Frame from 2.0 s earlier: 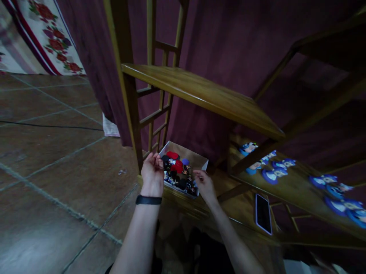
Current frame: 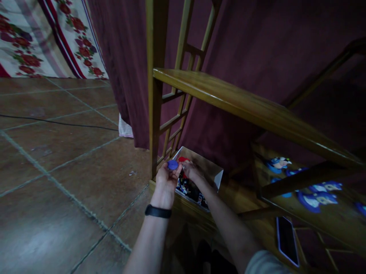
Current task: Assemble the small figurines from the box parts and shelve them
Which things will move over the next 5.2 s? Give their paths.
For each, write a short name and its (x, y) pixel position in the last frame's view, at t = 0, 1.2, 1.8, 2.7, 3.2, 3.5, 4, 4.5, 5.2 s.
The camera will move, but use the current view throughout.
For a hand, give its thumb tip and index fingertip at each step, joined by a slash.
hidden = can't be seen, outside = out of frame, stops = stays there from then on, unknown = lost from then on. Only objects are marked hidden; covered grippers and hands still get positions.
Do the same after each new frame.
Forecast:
purple round figurine base: (173, 165) (206, 180) (209, 180) (214, 179) (212, 179) (212, 179) (211, 179) (211, 178) (207, 178)
left hand: (169, 164)/(171, 161) (208, 179)/(212, 179) (214, 180)/(215, 180) (221, 181)/(216, 182) (218, 185)/(218, 183) (217, 186)/(217, 182) (218, 185)/(216, 182) (220, 186)/(218, 184) (217, 184)/(212, 182)
right hand: (184, 168)/(180, 164) (228, 187)/(226, 183) (223, 186)/(224, 181) (223, 187)/(225, 182) (222, 187)/(224, 183) (222, 188)/(223, 183) (222, 188)/(223, 183) (221, 186)/(222, 183) (219, 187)/(218, 180)

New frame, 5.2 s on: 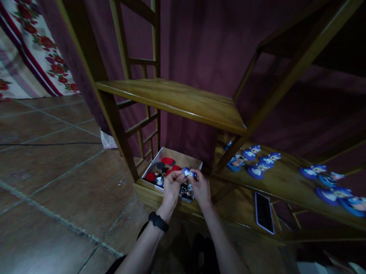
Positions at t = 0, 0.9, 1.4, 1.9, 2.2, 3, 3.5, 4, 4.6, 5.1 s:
purple round figurine base: (186, 172) (187, 173) (187, 171) (184, 178) (185, 178) (187, 180) (190, 175) (190, 175) (189, 178) (190, 179)

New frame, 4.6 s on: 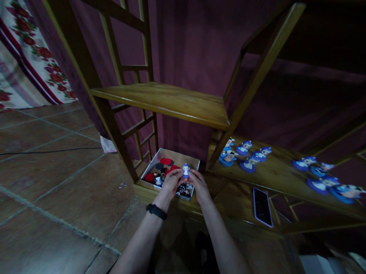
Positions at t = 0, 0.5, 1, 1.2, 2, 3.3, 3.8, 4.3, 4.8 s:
purple round figurine base: (186, 177) (187, 178) (187, 180) (188, 185) (193, 243) (196, 253) (197, 251) (197, 247) (198, 249)
small white and purple figurine: (186, 169) (187, 171) (187, 173) (188, 178) (193, 232) (196, 240) (196, 238) (197, 236) (199, 238)
left hand: (184, 172)/(184, 171) (186, 174)/(185, 173) (188, 175)/(189, 176) (187, 180)/(189, 182) (194, 236)/(193, 239) (195, 246)/(193, 249) (195, 245)/(193, 246) (194, 242)/(193, 243) (197, 245)/(192, 239)
right hand: (191, 173)/(190, 170) (190, 174)/(187, 175) (189, 175)/(187, 179) (190, 179)/(188, 184) (196, 234)/(194, 232) (200, 243)/(199, 241) (199, 242)/(199, 241) (201, 238)/(200, 240) (202, 241)/(200, 236)

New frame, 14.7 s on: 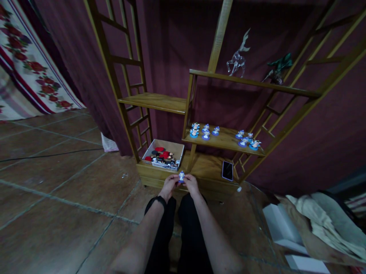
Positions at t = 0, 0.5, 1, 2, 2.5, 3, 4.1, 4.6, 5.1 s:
purple round figurine base: (181, 181) (181, 181) (182, 181) (182, 182) (182, 183) (182, 184) (185, 178) (189, 178) (217, 153)
small white and purple figurine: (182, 176) (181, 176) (182, 176) (182, 177) (182, 177) (182, 179) (186, 175) (190, 174) (219, 149)
left hand: (181, 178)/(180, 177) (181, 178)/(180, 177) (181, 177)/(180, 177) (182, 178)/(181, 178) (183, 179)/(183, 179) (184, 179)/(184, 179) (186, 180)/(185, 178) (186, 180)/(187, 177) (185, 177)/(186, 174)
right hand: (183, 178)/(183, 178) (183, 178)/(182, 177) (183, 178)/(183, 177) (184, 177)/(183, 178) (185, 180)/(183, 180) (185, 180)/(183, 180) (185, 177)/(186, 174) (188, 177)/(189, 173) (215, 152)/(218, 146)

